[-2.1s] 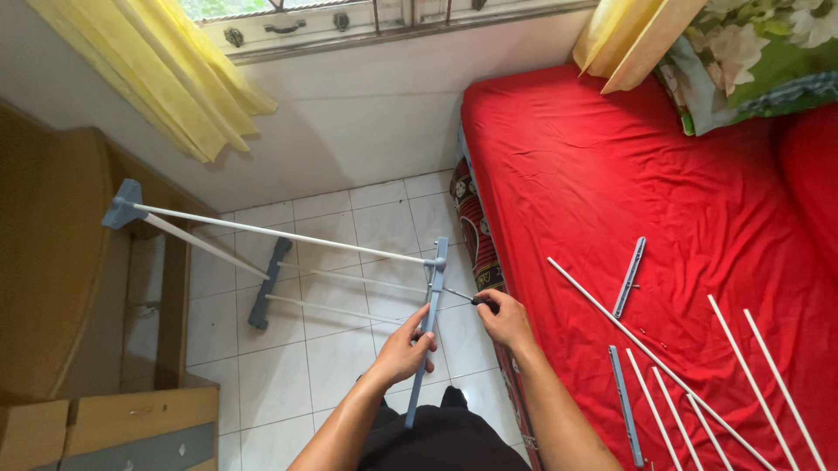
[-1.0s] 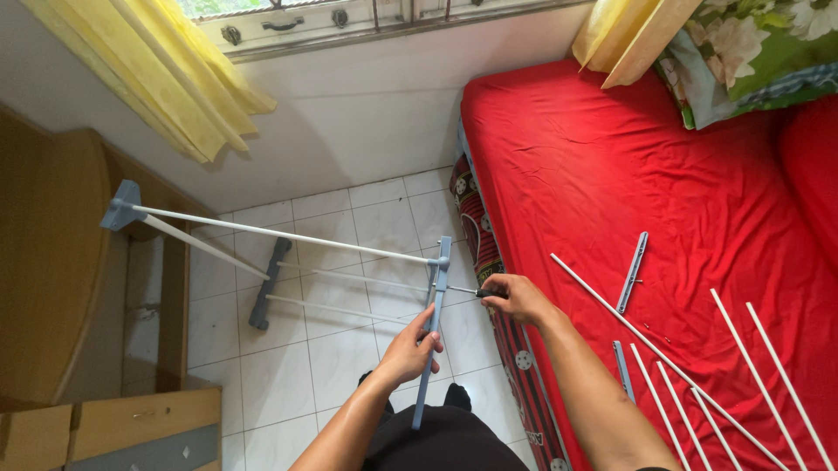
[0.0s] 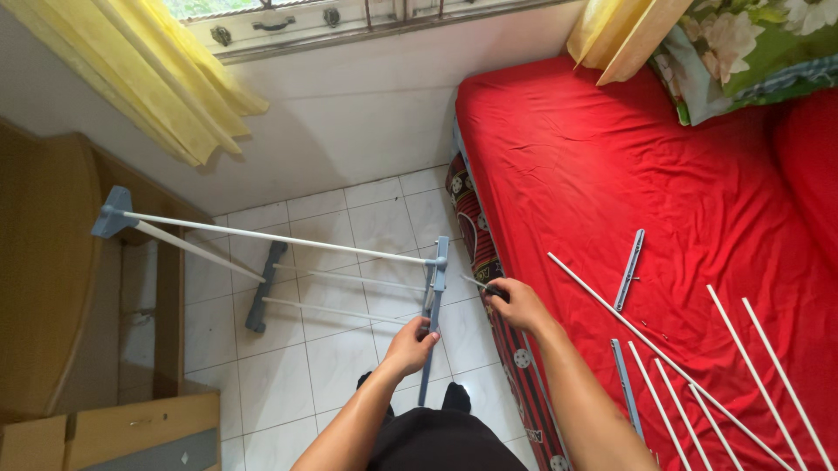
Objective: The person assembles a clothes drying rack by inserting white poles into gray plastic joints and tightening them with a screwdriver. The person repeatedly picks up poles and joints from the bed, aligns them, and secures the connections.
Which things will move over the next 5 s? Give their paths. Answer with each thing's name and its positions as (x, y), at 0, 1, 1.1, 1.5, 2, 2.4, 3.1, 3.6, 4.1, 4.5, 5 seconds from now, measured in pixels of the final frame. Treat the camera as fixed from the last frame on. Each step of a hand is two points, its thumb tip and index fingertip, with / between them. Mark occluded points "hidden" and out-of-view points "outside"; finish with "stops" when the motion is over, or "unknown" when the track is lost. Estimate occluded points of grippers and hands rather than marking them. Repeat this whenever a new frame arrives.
black-handled screwdriver: (487, 287) (482, 313) (480, 317) (479, 314) (469, 294) (466, 289) (468, 290) stops
left hand: (437, 334)/(431, 323) (435, 298)/(442, 291) (435, 298)/(440, 293) (430, 292)/(430, 297) (420, 298)/(424, 295) (426, 303)/(426, 290) (430, 293)/(427, 300) (431, 294)/(428, 297) (431, 292)/(433, 295) (430, 289)/(431, 288) (431, 292)/(429, 300)
right hand: (490, 299)/(486, 294) (474, 319)/(472, 318) (471, 323)/(469, 321) (469, 319)/(467, 317) (460, 302)/(458, 303) (456, 299)/(453, 298) (457, 294)/(453, 296) (452, 298)/(450, 297) stops

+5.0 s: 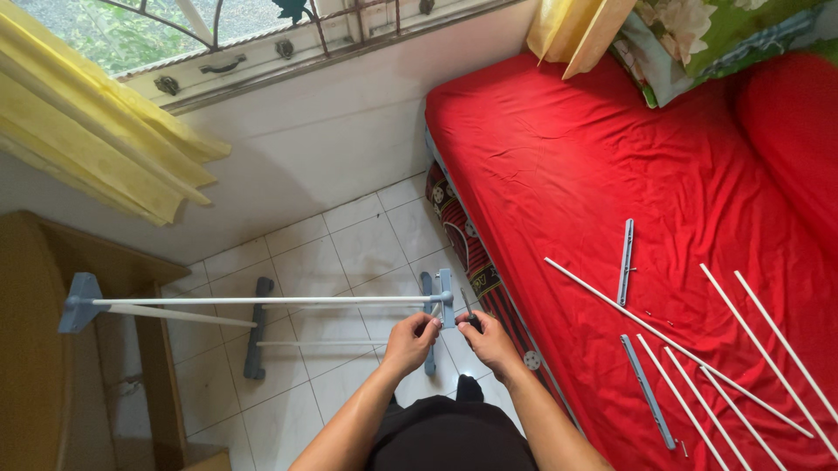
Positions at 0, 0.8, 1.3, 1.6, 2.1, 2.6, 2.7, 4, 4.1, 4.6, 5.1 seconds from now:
black-handled screwdriver: (473, 318) (503, 325) (562, 361) (605, 403) (644, 434) (645, 424) (653, 425) (464, 315) stops
small metal screw: (453, 323) (473, 330) (528, 352) (578, 391) hidden hidden hidden hidden hidden hidden hidden
left hand: (438, 320)/(437, 328) (475, 336)/(470, 326) (535, 369)/(537, 350) (557, 392)/(561, 372) (556, 397)/(555, 382) (535, 392)/(532, 383) (536, 389)/(533, 380) (425, 340)/(427, 314) stops
right hand: (460, 324)/(456, 324) (481, 329)/(476, 328) (539, 358)/(533, 356) (584, 395)/(581, 394) (628, 425)/(624, 424) (630, 420)/(628, 424) (637, 416)/(633, 421) (444, 319)/(445, 330) (443, 321)/(446, 328) (448, 315)/(448, 327) (457, 317)/(451, 317)

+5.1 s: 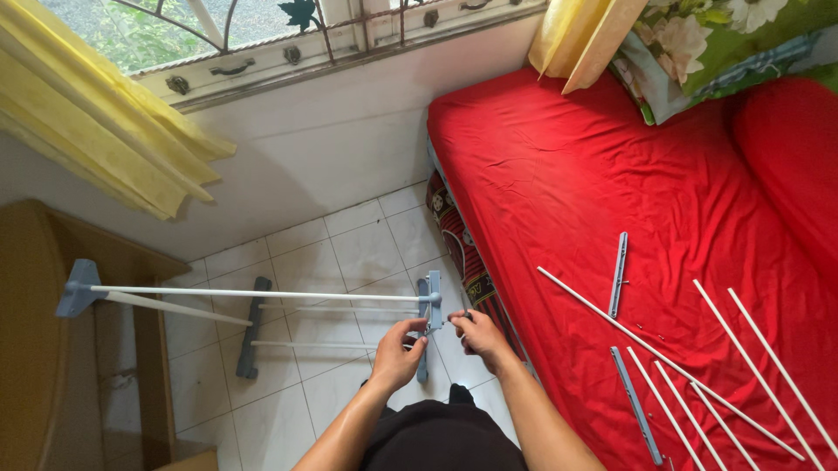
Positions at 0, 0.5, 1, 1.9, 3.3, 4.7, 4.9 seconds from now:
black-handled screwdriver: (466, 314) (473, 330) (472, 331) (474, 325) (478, 321) stops
right hand: (456, 321)/(451, 321) (479, 339)/(472, 327) (476, 339)/(470, 325) (480, 328)/(479, 320) (487, 330)/(482, 313) stops

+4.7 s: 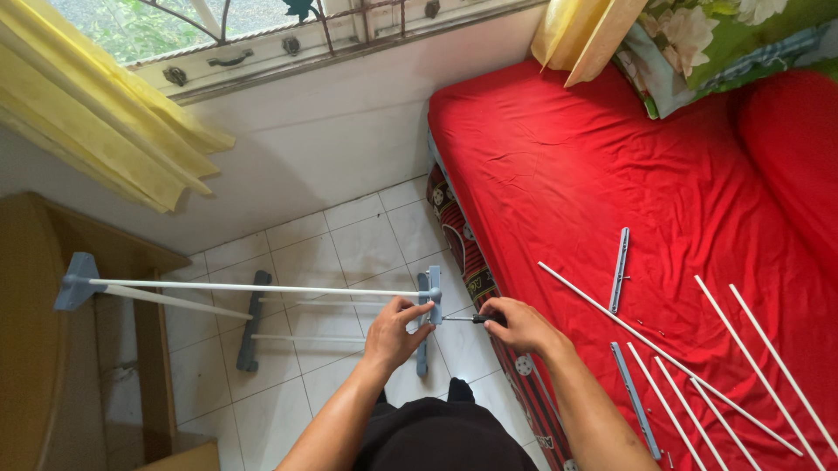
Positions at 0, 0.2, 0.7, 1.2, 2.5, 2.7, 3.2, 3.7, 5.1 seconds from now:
right hand: (486, 326)/(484, 314) (485, 325)/(481, 311) (484, 328)/(480, 312) (485, 328)/(482, 313) (486, 322)/(483, 314) (487, 326)/(481, 309) (488, 330)/(485, 314) (483, 330)/(482, 316) (446, 315)/(446, 321)

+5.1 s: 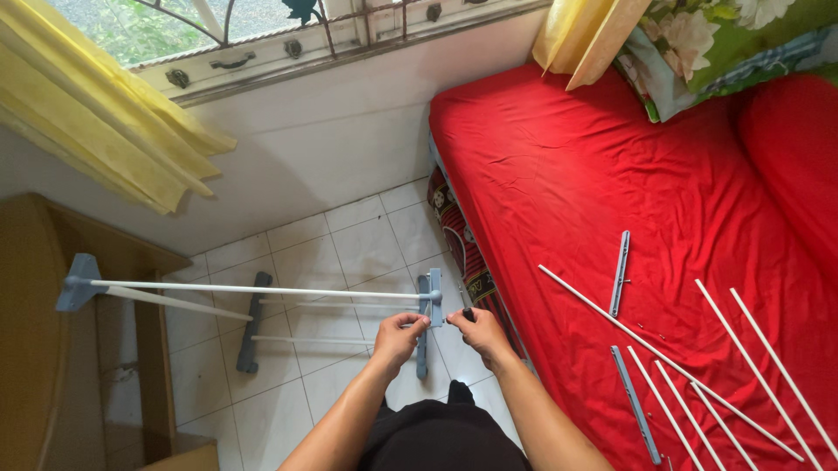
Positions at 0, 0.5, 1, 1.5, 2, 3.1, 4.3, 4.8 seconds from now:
left hand: (428, 320)/(428, 322) (423, 331)/(429, 319) (424, 331)/(429, 314) (421, 335)/(433, 302) stops

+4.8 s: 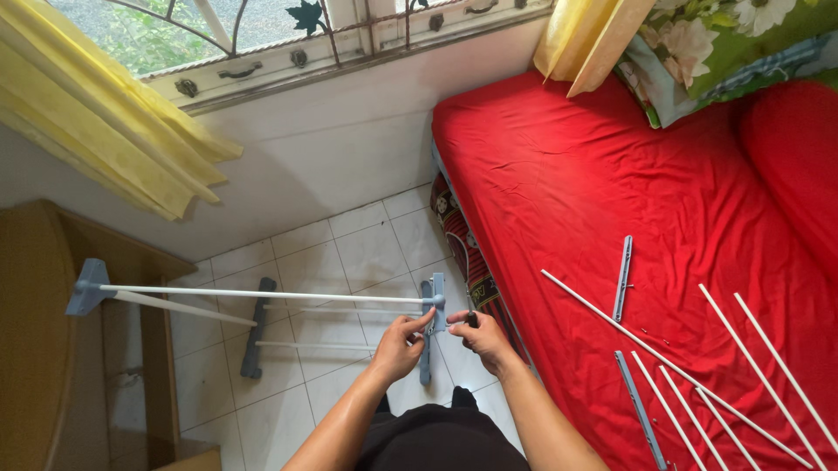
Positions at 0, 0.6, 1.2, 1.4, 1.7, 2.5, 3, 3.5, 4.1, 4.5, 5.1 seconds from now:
black-handled screwdriver: (470, 315) (471, 317) (471, 316) (470, 319) (473, 318) (475, 318) (473, 319) (471, 318) (476, 316) (479, 321) (562, 392)
small metal screw: (445, 327) (446, 327) (447, 327) (446, 328) (447, 328) (449, 328) (446, 327) (447, 327) (448, 326) (449, 328) (529, 376)
left hand: (421, 340)/(434, 310) (422, 342)/(435, 310) (423, 342)/(436, 309) (422, 341)/(436, 310) (423, 343)/(435, 310) (422, 343)/(435, 311) (422, 343)/(435, 310) (423, 343)/(436, 310) (424, 342)/(436, 310) (423, 333)/(433, 309) (483, 366)/(494, 360)
right hand: (451, 328)/(450, 323) (451, 327)/(450, 323) (453, 320)/(449, 323) (449, 323)/(451, 331) (452, 328)/(450, 321) (453, 327)/(451, 320) (450, 326)/(451, 327) (453, 318)/(452, 331) (453, 328)/(453, 323) (456, 329)/(457, 325) (537, 382)/(536, 381)

